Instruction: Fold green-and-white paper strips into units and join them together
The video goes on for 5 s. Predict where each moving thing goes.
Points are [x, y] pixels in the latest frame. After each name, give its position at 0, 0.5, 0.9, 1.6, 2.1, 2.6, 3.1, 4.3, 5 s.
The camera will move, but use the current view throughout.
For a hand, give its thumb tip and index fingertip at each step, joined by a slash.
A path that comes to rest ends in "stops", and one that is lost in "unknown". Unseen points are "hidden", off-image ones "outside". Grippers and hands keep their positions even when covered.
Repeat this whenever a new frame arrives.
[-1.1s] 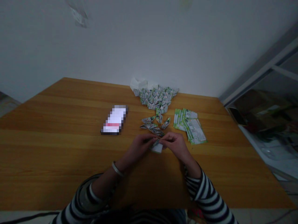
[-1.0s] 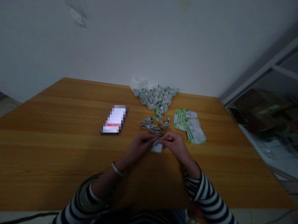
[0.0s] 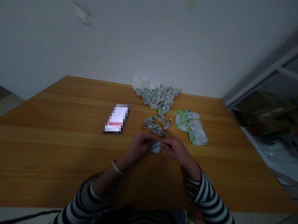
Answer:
green-and-white folded paper: [156, 147] [156, 149] [156, 149] [158, 141] [158, 140] [160, 134] [158, 133] [161, 137] [158, 140]
left hand: [155, 143]/[161, 142] [157, 144]/[161, 143] [155, 144]/[161, 143] [156, 137]/[157, 139] [156, 138]/[156, 137] [155, 134]/[155, 132] [153, 136]/[154, 132] [160, 139]/[160, 137] [157, 138]/[157, 135]
right hand: [160, 145]/[160, 149] [159, 145]/[161, 150] [158, 144]/[163, 153] [155, 141]/[156, 147] [156, 145]/[155, 143] [162, 135]/[160, 135] [162, 137]/[161, 133] [160, 137]/[164, 128] [163, 138]/[161, 137]

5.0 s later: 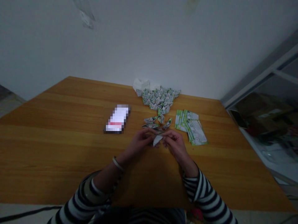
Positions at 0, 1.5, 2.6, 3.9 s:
green-and-white folded paper: [158, 139] [155, 132] [153, 132] [161, 135]
left hand: [158, 137]/[158, 135] [153, 133]/[153, 123] [153, 135]/[155, 130] [159, 145]/[161, 132]
right hand: [163, 137]/[161, 136] [157, 138]/[153, 133] [156, 138]/[153, 127] [163, 144]/[162, 126]

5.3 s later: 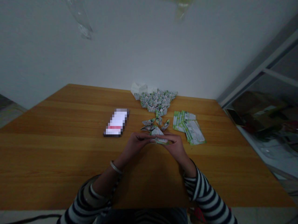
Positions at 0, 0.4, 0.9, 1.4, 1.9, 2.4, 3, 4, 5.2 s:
green-and-white folded paper: [158, 136] [155, 132] [157, 133] [157, 133] [155, 134] [148, 127] [157, 139] [156, 134] [161, 138]
left hand: [154, 141]/[155, 137] [152, 138]/[153, 133] [154, 137]/[155, 134] [151, 133]/[153, 126] [148, 130]/[147, 122] [147, 130]/[150, 127] [152, 133]/[155, 127] [151, 138]/[154, 135] [156, 140]/[159, 135]
right hand: [158, 142]/[156, 136] [162, 140]/[156, 134] [159, 139]/[156, 138] [165, 133]/[162, 125] [163, 134]/[163, 123] [149, 150]/[146, 132] [158, 144]/[156, 135] [165, 140]/[161, 134] [164, 133]/[167, 128]

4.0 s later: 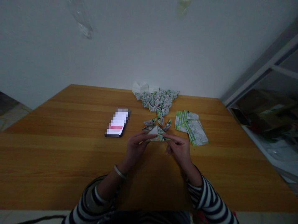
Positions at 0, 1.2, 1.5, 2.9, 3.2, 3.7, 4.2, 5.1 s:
green-and-white folded paper: [157, 134] [162, 139] [161, 141] [158, 136] [153, 139] [157, 135] [160, 136] [159, 139]
left hand: [152, 139]/[156, 136] [157, 141]/[161, 135] [161, 143]/[166, 138] [154, 135]/[157, 128] [153, 133]/[154, 132] [154, 135]/[155, 130] [157, 137]/[157, 135] [156, 139]/[158, 139]
right hand: [167, 140]/[163, 134] [165, 134]/[169, 129] [163, 136]/[165, 127] [165, 138]/[159, 138] [156, 142]/[155, 136] [157, 139]/[160, 132] [157, 139]/[160, 134] [162, 138]/[158, 136]

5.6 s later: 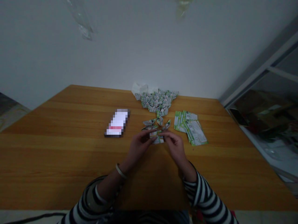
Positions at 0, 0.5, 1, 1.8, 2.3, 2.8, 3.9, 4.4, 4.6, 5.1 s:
left hand: [157, 138]/[156, 130] [154, 141]/[158, 134] [155, 141]/[157, 135] [158, 144]/[162, 136] [156, 139]/[158, 139] [150, 137]/[154, 136] [157, 143]/[158, 135] [156, 141]/[157, 134] [155, 140]/[156, 135] [155, 139]/[154, 136]
right hand: [164, 136]/[160, 135] [156, 141]/[156, 131] [157, 139]/[153, 133] [160, 136]/[158, 132] [157, 139]/[154, 134] [158, 139]/[155, 139] [162, 142]/[158, 137] [162, 140]/[159, 138] [163, 138]/[161, 134] [164, 137]/[163, 139]

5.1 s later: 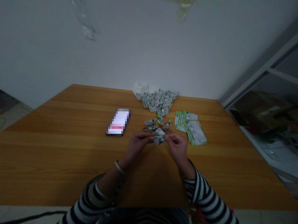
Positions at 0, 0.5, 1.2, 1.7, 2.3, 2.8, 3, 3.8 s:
green-and-white folded paper: [159, 136] [156, 135] [156, 139] [156, 136] [160, 146] [157, 134] stops
left hand: [155, 138]/[155, 135] [153, 132]/[152, 127] [153, 134]/[154, 136] [154, 133]/[152, 128] [162, 147]/[164, 135] [155, 134]/[154, 135] [155, 136]/[154, 136] [155, 136]/[154, 138]
right hand: [164, 137]/[164, 138] [161, 136]/[162, 133] [161, 137]/[160, 132] [157, 143]/[155, 135] [158, 141]/[157, 136] [160, 137]/[159, 135] [160, 137]/[159, 135] [163, 135]/[163, 138]

